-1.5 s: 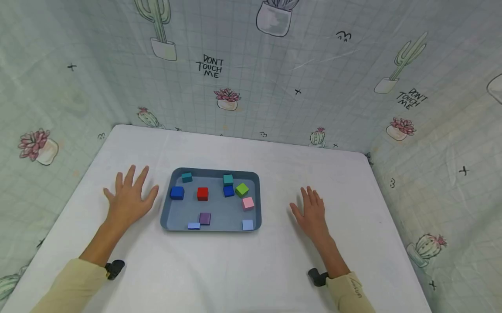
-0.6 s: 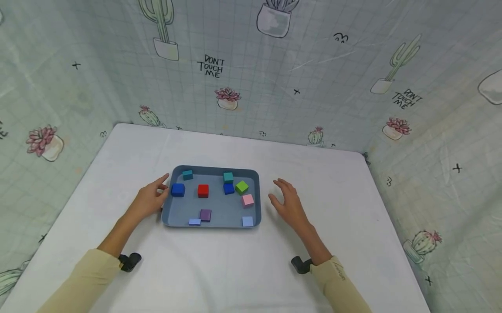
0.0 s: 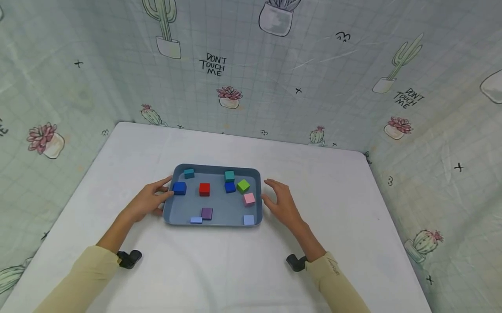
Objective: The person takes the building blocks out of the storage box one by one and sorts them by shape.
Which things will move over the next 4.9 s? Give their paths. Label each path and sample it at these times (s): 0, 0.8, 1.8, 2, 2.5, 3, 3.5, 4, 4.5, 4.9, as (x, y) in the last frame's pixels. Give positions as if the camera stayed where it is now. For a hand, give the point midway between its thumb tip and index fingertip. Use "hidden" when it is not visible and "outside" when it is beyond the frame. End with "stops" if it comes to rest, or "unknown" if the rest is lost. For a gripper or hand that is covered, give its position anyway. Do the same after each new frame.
right hand: (261, 189) (253, 190) (259, 187) (260, 186) (257, 186) (252, 184) (248, 181) (247, 182) stops

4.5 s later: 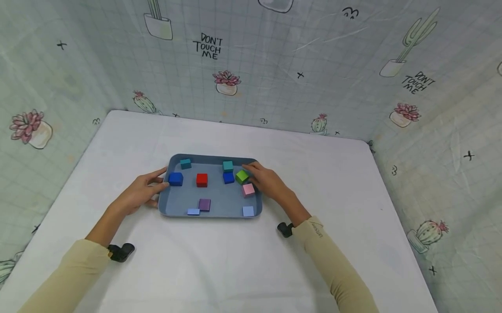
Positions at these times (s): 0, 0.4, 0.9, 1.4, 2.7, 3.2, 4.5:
lime green cube: (242, 177) (243, 178) (243, 178) (246, 177) (246, 171) (248, 171) (270, 165)
right hand: (244, 174) (243, 176) (244, 178) (247, 176) (247, 172) (249, 172) (271, 165)

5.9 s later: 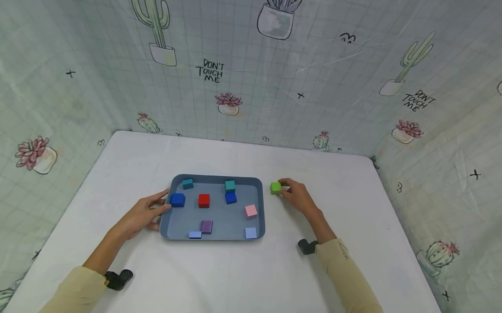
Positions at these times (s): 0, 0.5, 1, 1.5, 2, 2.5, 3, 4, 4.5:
right hand: (277, 187) (277, 187) (276, 185) (262, 189) (255, 200) (252, 207) (251, 209) stops

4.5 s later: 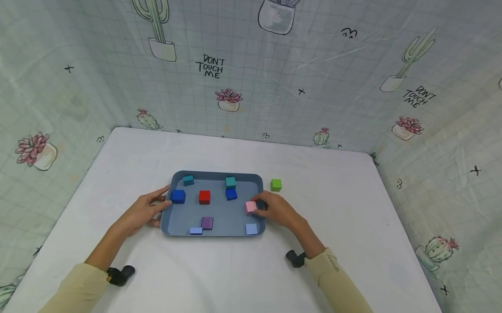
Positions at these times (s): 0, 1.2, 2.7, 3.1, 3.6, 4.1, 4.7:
pink cube: (251, 207) (252, 205) (256, 198) (259, 196) (259, 196) (262, 195) (263, 195)
right hand: (251, 208) (253, 206) (256, 198) (260, 198) (260, 197) (263, 197) (265, 196)

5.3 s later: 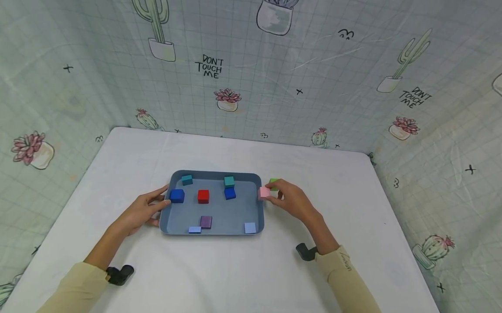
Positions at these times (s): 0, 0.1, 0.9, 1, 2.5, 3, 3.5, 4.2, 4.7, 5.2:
pink cube: (264, 193) (265, 193) (269, 192) (271, 192) (278, 193) (283, 191) (286, 191) (288, 190) stops
right hand: (265, 194) (266, 194) (271, 193) (272, 193) (279, 194) (284, 192) (287, 193) (290, 190) stops

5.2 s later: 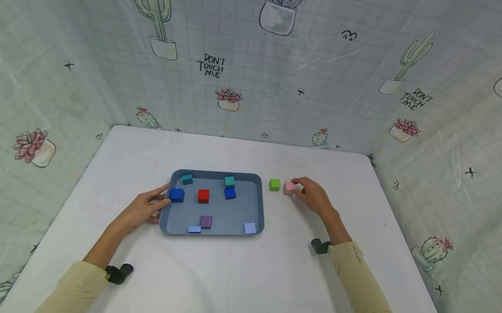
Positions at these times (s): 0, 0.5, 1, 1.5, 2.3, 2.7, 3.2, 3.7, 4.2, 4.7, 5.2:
right hand: (290, 187) (289, 186) (289, 186) (289, 186) (290, 185) (282, 185) (275, 189) (270, 187) (263, 188) (257, 190) (252, 190)

